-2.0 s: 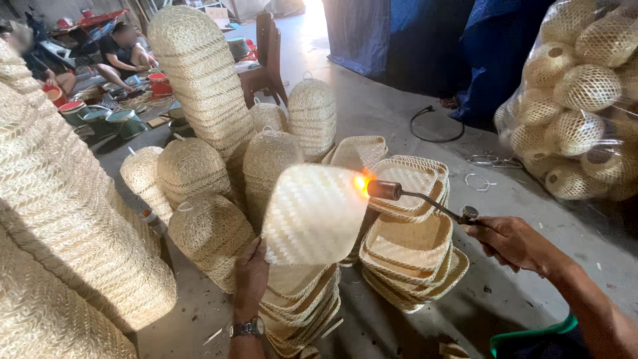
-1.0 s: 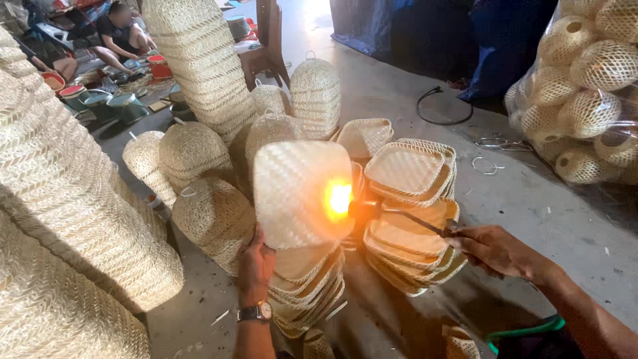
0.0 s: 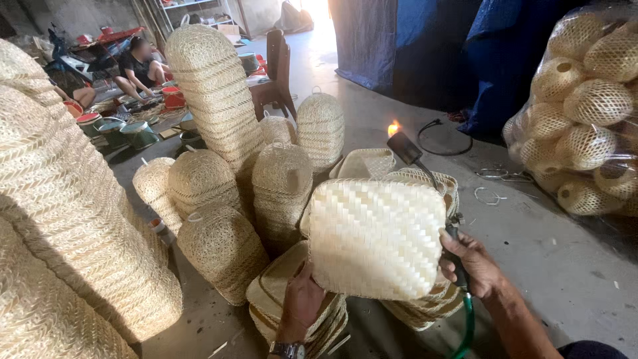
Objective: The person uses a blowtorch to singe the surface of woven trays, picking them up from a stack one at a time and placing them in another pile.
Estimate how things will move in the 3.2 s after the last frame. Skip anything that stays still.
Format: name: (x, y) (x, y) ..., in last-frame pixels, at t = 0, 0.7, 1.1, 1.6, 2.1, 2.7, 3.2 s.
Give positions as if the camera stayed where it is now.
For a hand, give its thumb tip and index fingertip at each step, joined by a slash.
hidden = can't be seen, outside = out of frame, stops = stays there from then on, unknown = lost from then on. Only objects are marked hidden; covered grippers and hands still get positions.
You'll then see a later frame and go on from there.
gas blowtorch: (439, 191) (413, 209) (378, 270) (393, 250) (406, 250) (413, 239) (416, 273)
square woven bamboo tray: (376, 239) (365, 278) (306, 229) (277, 217) (284, 221) (295, 241) (297, 238)
left hand: (307, 260)/(318, 253) (325, 265)/(332, 270) (271, 252)/(278, 244) (241, 257)/(246, 248) (238, 256)/(242, 250) (241, 256)/(246, 259) (244, 251)/(252, 253)
right hand: (443, 237)/(443, 243) (432, 253)/(434, 248) (418, 301)/(414, 296) (426, 291)/(425, 285) (442, 284)/(433, 276) (444, 261)/(442, 267) (453, 296)/(449, 302)

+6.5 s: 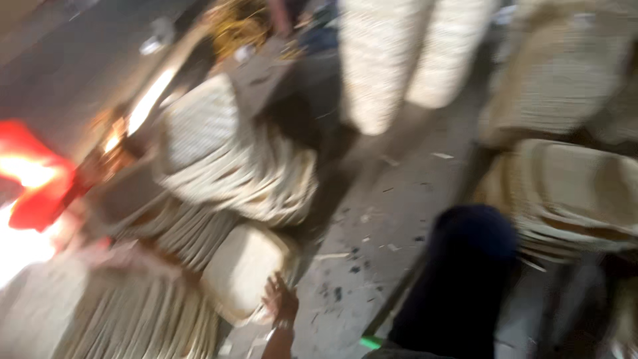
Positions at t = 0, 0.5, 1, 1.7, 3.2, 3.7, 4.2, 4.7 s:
square woven bamboo tray: outside outside (623, 160) outside outside outside outside outside
left hand: (298, 284)/(275, 265) (485, 154)/(487, 139) (510, 198)/(502, 195) (534, 154)/(528, 152) (606, 126)/(594, 133) (618, 139)/(615, 132) (631, 152)/(637, 146) outside

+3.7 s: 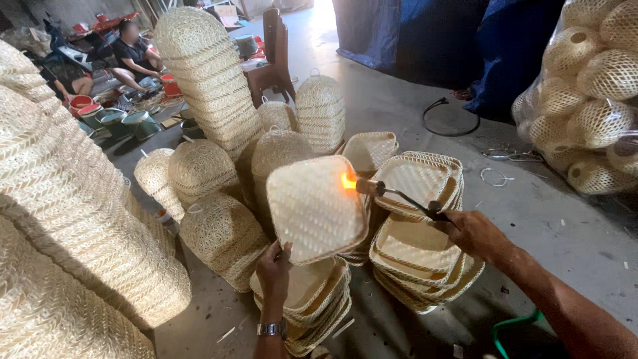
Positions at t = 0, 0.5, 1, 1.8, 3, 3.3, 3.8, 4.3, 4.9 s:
gas blowtorch: (411, 201) (389, 193) (383, 214) (405, 192) (431, 202) (426, 214) (386, 258) (398, 236) (384, 203)
square woven bamboo tray: (316, 209) (333, 217) (331, 209) (341, 212) (400, 292) (363, 246) (291, 208) (300, 210) (315, 217)
left hand: (288, 245)/(285, 239) (299, 247)/(299, 239) (299, 240)/(296, 233) (305, 246)/(308, 246) (341, 250)/(346, 249) (306, 240)/(315, 238) (250, 245)/(250, 240) (270, 247)/(251, 235) (264, 240)/(272, 238)
right hand: (437, 224)/(433, 221) (412, 216)/(409, 211) (411, 234)/(403, 229) (418, 227)/(424, 220) (446, 244)/(452, 246) (450, 244)/(447, 255) (417, 286)/(416, 283) (425, 263)/(425, 260) (409, 230)/(408, 224)

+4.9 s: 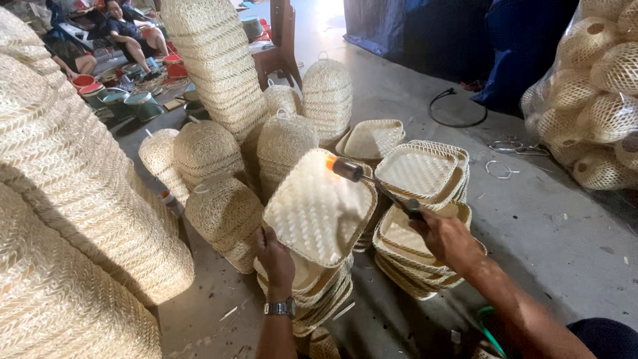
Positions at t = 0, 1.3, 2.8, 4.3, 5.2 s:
gas blowtorch: (391, 195) (402, 264) (409, 217) (379, 241) (358, 244)
square woven bamboo tray: (320, 207) (311, 212) (315, 224) (300, 250) (302, 252)
left hand: (268, 229)/(276, 227) (257, 228)/(264, 224) (295, 244)/(289, 240) (260, 246)/(263, 262) (256, 247)/(256, 264)
right hand: (415, 222)/(413, 217) (430, 282)/(426, 279) (413, 267)/(416, 260) (409, 271)/(404, 267) (400, 268)/(390, 263)

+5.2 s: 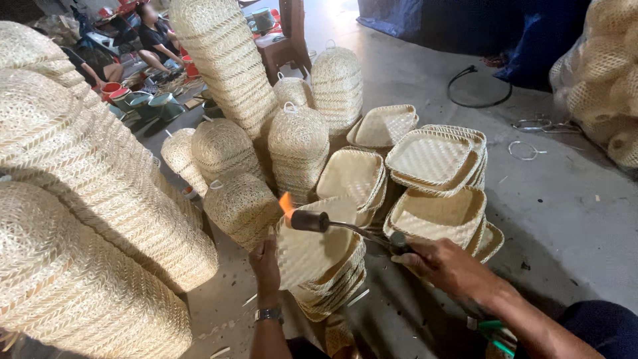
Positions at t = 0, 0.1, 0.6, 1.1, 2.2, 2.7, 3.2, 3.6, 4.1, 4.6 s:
gas blowtorch: (367, 234) (379, 228) (415, 218) (394, 239) (422, 183) (400, 185) (365, 197) (408, 178) (482, 208) (466, 251)
square woven bamboo tray: (314, 242) (312, 242) (298, 224) (291, 216) (421, 270) (406, 275) (310, 222) (339, 202) (402, 187) (377, 167)
left hand: (269, 238)/(270, 255) (267, 238)/(269, 253) (239, 239)/(248, 227) (237, 244)/(249, 231) (342, 242)/(330, 222) (348, 248)/(351, 252) (284, 229)/(283, 221) (309, 216)/(312, 209) (363, 203)/(370, 196) (341, 195)/(344, 188)
right hand: (410, 259)/(401, 253) (418, 253)/(409, 248) (453, 243)/(443, 239) (428, 267)/(420, 261) (432, 235)/(434, 229) (424, 224)/(422, 215) (389, 219)/(391, 217) (435, 207)/(434, 205) (503, 248)/(504, 248) (505, 289)/(498, 285)

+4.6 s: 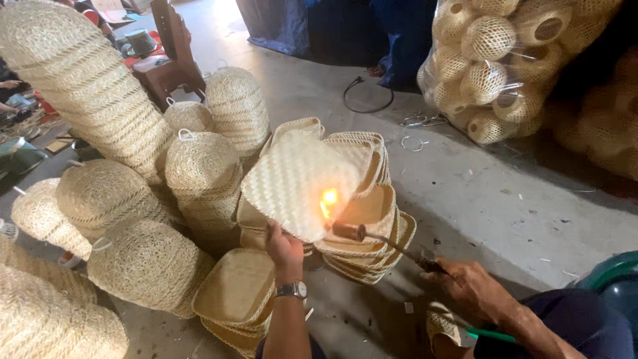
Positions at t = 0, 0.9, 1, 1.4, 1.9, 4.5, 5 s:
gas blowtorch: (399, 248) (411, 214) (393, 217) (389, 250) (423, 219) hidden (399, 184)
square woven bamboo tray: (302, 184) (303, 199) (309, 201) (303, 199) (298, 202) outside hidden
left hand: (272, 221)/(273, 212) (266, 227)/(275, 220) (271, 228)/(278, 220) (265, 226)/(273, 219) (253, 225)/(263, 218) outside (244, 294)/(232, 290)
right hand: (437, 275)/(430, 272) (435, 244)/(436, 245) (425, 243)/(424, 247) (425, 265)/(414, 263) (457, 240)/(469, 261) unknown

